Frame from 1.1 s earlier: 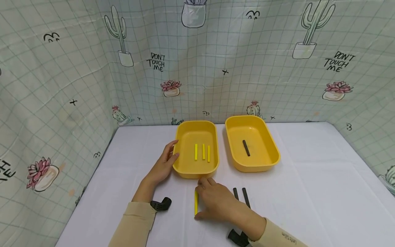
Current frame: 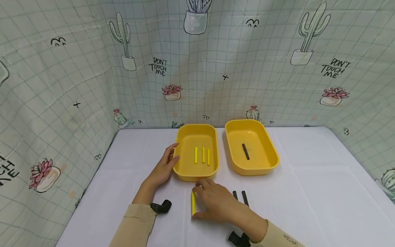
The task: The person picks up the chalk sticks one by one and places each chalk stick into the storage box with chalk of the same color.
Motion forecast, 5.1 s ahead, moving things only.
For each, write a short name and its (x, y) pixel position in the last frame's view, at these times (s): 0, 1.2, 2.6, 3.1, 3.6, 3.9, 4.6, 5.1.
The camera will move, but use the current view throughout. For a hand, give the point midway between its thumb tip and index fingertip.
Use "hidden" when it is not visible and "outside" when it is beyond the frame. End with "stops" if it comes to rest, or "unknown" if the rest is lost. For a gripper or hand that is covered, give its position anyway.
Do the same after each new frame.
yellow chalk stick: (193, 204) (193, 187) (192, 160) (189, 157) stops
right hand: (195, 203) (195, 186) (194, 159) (191, 156) stops

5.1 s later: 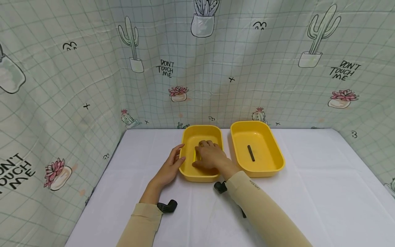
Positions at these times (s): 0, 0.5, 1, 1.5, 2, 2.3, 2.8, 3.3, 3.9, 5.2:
right hand: (196, 155) (196, 155) (194, 152) (195, 148) (201, 153) (207, 158) (220, 166) (231, 177) (237, 193) (243, 204)

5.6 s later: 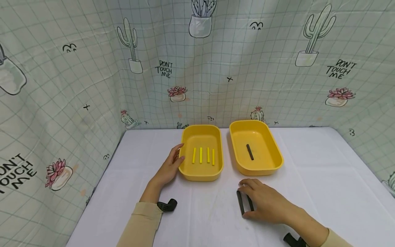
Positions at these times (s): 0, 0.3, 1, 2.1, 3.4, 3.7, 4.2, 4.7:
black chalk stick: (240, 202) (240, 201) (241, 193) (244, 164) (244, 153) stops
right hand: (241, 201) (240, 200) (241, 191) (246, 165) (244, 152) stops

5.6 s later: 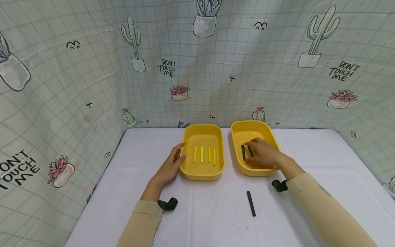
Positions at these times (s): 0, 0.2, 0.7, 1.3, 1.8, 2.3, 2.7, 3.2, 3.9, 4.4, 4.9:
black chalk stick: (251, 204) (251, 204) (251, 204) (251, 204) (251, 204) (251, 204) (251, 204) (251, 203) (252, 203) (254, 199) (257, 191)
right hand: (245, 151) (246, 152) (250, 154) (256, 164) (260, 178) (256, 194) (252, 200) (251, 202) (252, 202) (254, 199) (257, 190)

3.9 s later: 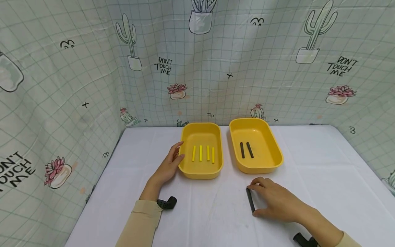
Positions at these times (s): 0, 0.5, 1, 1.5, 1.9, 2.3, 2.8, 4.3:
black chalk stick: (251, 200) (253, 196) (256, 188) (257, 178) (260, 165) (260, 155) (260, 148) (256, 148)
right hand: (250, 199) (252, 196) (256, 188) (258, 178) (261, 165) (260, 155) (259, 148) (255, 148)

